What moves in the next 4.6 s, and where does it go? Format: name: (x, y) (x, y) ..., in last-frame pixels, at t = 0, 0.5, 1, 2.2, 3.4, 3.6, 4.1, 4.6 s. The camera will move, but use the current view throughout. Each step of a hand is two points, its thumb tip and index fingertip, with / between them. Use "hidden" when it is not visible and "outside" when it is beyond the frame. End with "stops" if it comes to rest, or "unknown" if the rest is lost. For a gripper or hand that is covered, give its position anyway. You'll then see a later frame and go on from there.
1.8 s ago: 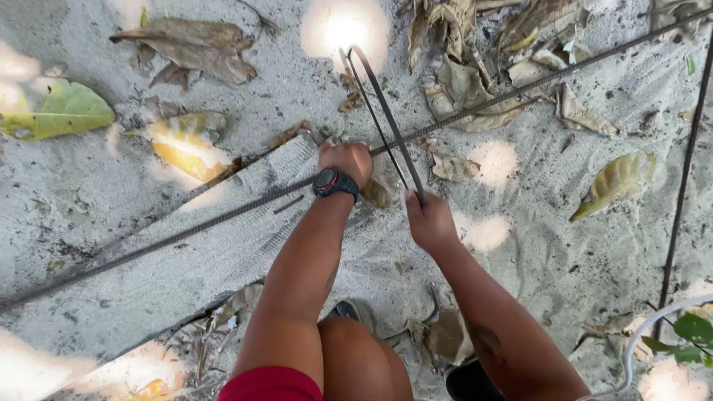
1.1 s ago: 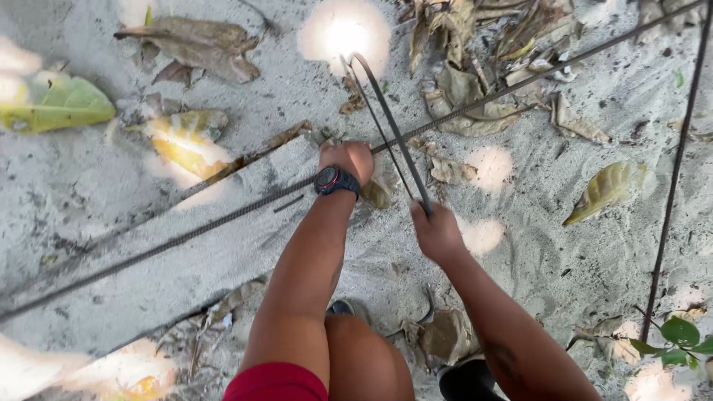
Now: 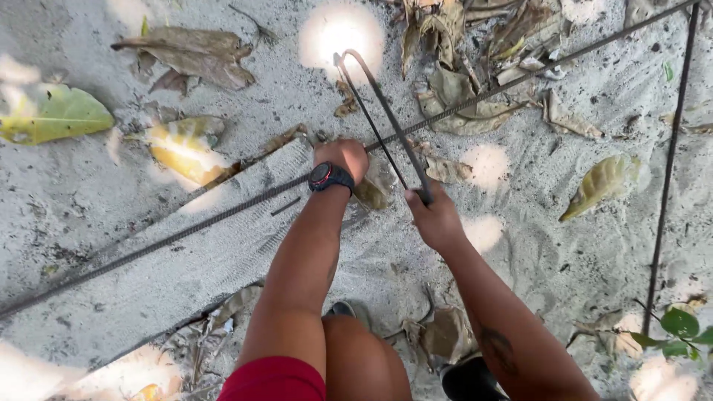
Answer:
metal-framed hacksaw: (388, 123) (391, 131) (416, 187) (384, 106) (384, 107) (426, 203) (422, 193) (413, 177)
left hand: (361, 145)/(353, 165) (352, 143)/(347, 161) (361, 148)/(349, 165) (357, 150)/(350, 164) (350, 142)/(350, 151) (356, 158)/(348, 168) stops
right hand: (411, 193)/(416, 193) (408, 210)/(401, 203) (437, 266)/(431, 250) (405, 183)/(403, 177) (408, 192)/(397, 178) (452, 282)/(442, 272) (445, 278)/(434, 264) (437, 258)/(429, 246)

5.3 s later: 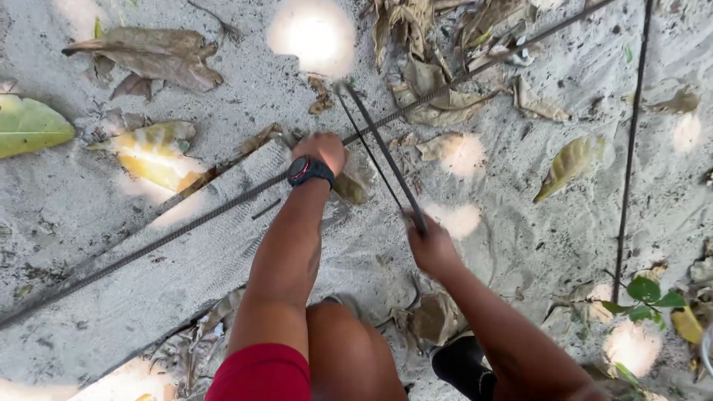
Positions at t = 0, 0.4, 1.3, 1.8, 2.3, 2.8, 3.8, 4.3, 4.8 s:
metal-framed hacksaw: (384, 154) (395, 183) (351, 96) (345, 87) (368, 114) (369, 123) (351, 83) (339, 142) (352, 149)
long ribbed steel rebar: (349, 140) (350, 145) (348, 141) (344, 133) (347, 135) (350, 137) (349, 138) (351, 183) (353, 188)
left hand: (330, 145)/(336, 153) (333, 151)/(330, 158) (328, 145)/(328, 154) (324, 141)/(323, 149) (328, 142)/(327, 151) (337, 144)/(329, 153) (355, 139)/(338, 150) (343, 178)/(322, 160) (345, 195)/(333, 187)
right hand: (411, 231)/(404, 221) (424, 260)/(416, 248) (378, 173)/(373, 167) (381, 162)/(368, 153) (393, 188)/(382, 195) (394, 207)/(388, 193) (381, 165)/(369, 159) (375, 223)/(366, 213) (378, 219)/(368, 211)

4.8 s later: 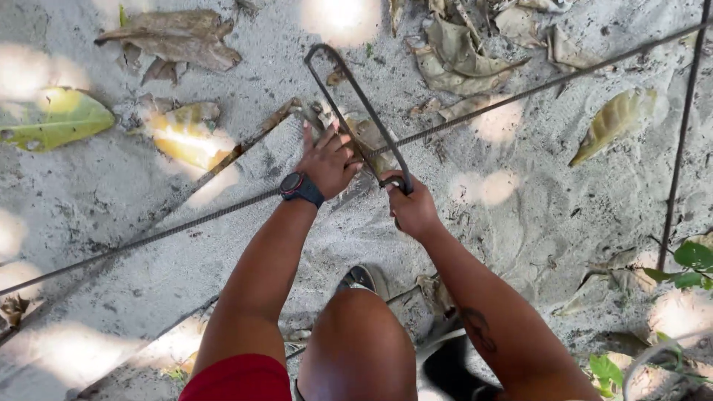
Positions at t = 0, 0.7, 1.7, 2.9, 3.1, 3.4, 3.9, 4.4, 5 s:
metal-framed hacksaw: (363, 114) (391, 107) (387, 112) (364, 160) (378, 156) (403, 158) (372, 148) (372, 159) (347, 121)
long ribbed steel rebar: (369, 155) (351, 160) (340, 169) (340, 162) (351, 156) (354, 153) (356, 145) stops
left hand: (360, 162)/(349, 154) (337, 168)/(308, 142) (263, 234)/(242, 229) (320, 149)/(301, 124) (342, 169)/(339, 145) (346, 162)/(339, 153) (352, 152)/(335, 158) (344, 144)/(338, 154) (348, 146)/(341, 152)
right hand: (391, 188)/(382, 179) (410, 191)/(403, 180) (410, 191)/(403, 182) (399, 230)/(391, 219) (408, 233)/(401, 222) (424, 241)/(417, 229) (407, 224)/(399, 213) (408, 229)/(398, 219) (380, 201)/(378, 190)

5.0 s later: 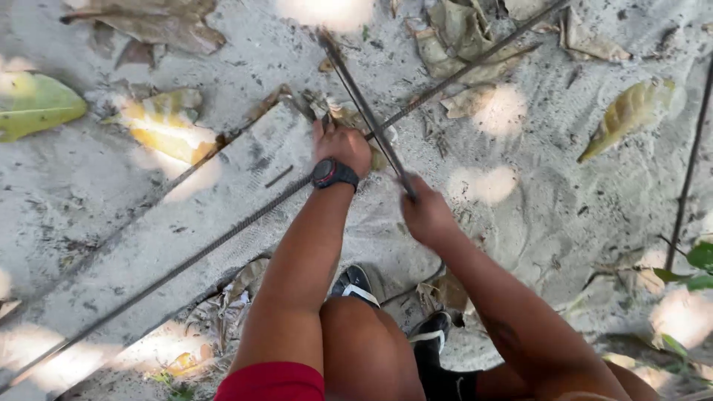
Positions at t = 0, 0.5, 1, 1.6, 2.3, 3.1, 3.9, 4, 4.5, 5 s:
metal-framed hacksaw: (367, 111) (376, 113) (365, 99) (399, 146) (410, 174) (366, 108) (404, 165) (368, 106) (380, 124) (385, 138)
right hand: (401, 198)/(398, 185) (410, 199)/(403, 186) (394, 183)/(392, 176) (430, 232)/(419, 218) (442, 255)/(435, 242) (399, 186)/(392, 176) (441, 237)/(436, 241) (403, 188)/(399, 180) (415, 202)/(405, 190) (428, 214)/(415, 204)

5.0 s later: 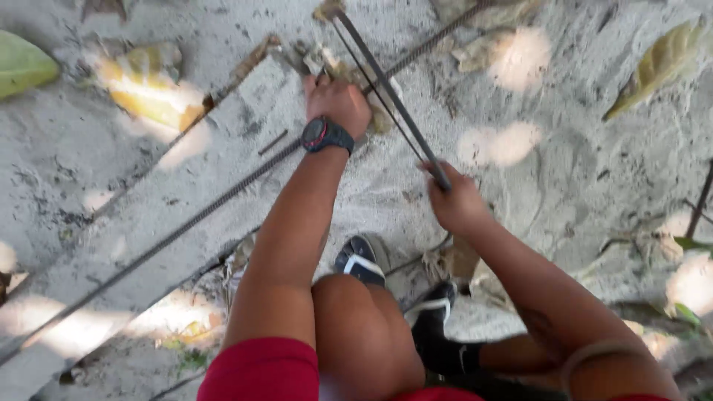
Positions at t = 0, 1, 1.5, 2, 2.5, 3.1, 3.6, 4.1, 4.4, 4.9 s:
metal-framed hacksaw: (389, 95) (401, 118) (410, 135) (419, 142) (424, 149) (409, 124) (414, 132) (421, 144) (385, 87) (377, 72)
left hand: (357, 88)/(355, 99) (352, 93)/(351, 106) (362, 96)/(350, 108) (355, 92)/(352, 108) (365, 95)/(351, 105) (356, 94)/(350, 106) (362, 102)/(358, 110) (364, 103)/(359, 108) (359, 99)/(354, 110) (356, 94)/(355, 108)
right hand: (435, 181)/(422, 170) (437, 201)/(429, 188) (445, 218)/(439, 205) (459, 226)/(447, 213) (454, 237)/(449, 219) (446, 212)/(438, 198) (446, 220)/(441, 206) (453, 229)/(449, 212) (426, 180)/(416, 168) (411, 154)/(406, 143)

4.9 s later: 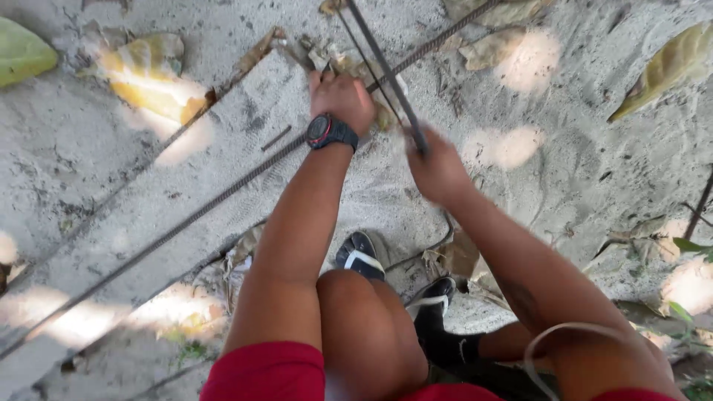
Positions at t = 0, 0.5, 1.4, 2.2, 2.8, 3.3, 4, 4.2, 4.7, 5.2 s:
metal-framed hacksaw: (378, 62) (372, 62) (385, 78) (415, 129) (429, 146) (429, 149) (377, 56) (391, 93) (376, 73) (364, 42)
left hand: (356, 86)/(354, 100) (369, 91)/(355, 94) (368, 88)/(354, 94) (368, 88)/(356, 96) (365, 94)/(358, 102) (371, 96)/(355, 100) (357, 86)/(351, 107) (354, 94)/(347, 108) (354, 90)/(346, 98) (352, 86)/(349, 95)
right hand: (410, 147)/(405, 136) (406, 153)/(399, 137) (417, 162)/(410, 154) (453, 218)/(442, 202) (466, 231)/(456, 222) (460, 237)/(452, 221) (414, 152)/(405, 139) (428, 187)/(421, 171) (416, 159)/(407, 142) (404, 132)/(391, 120)

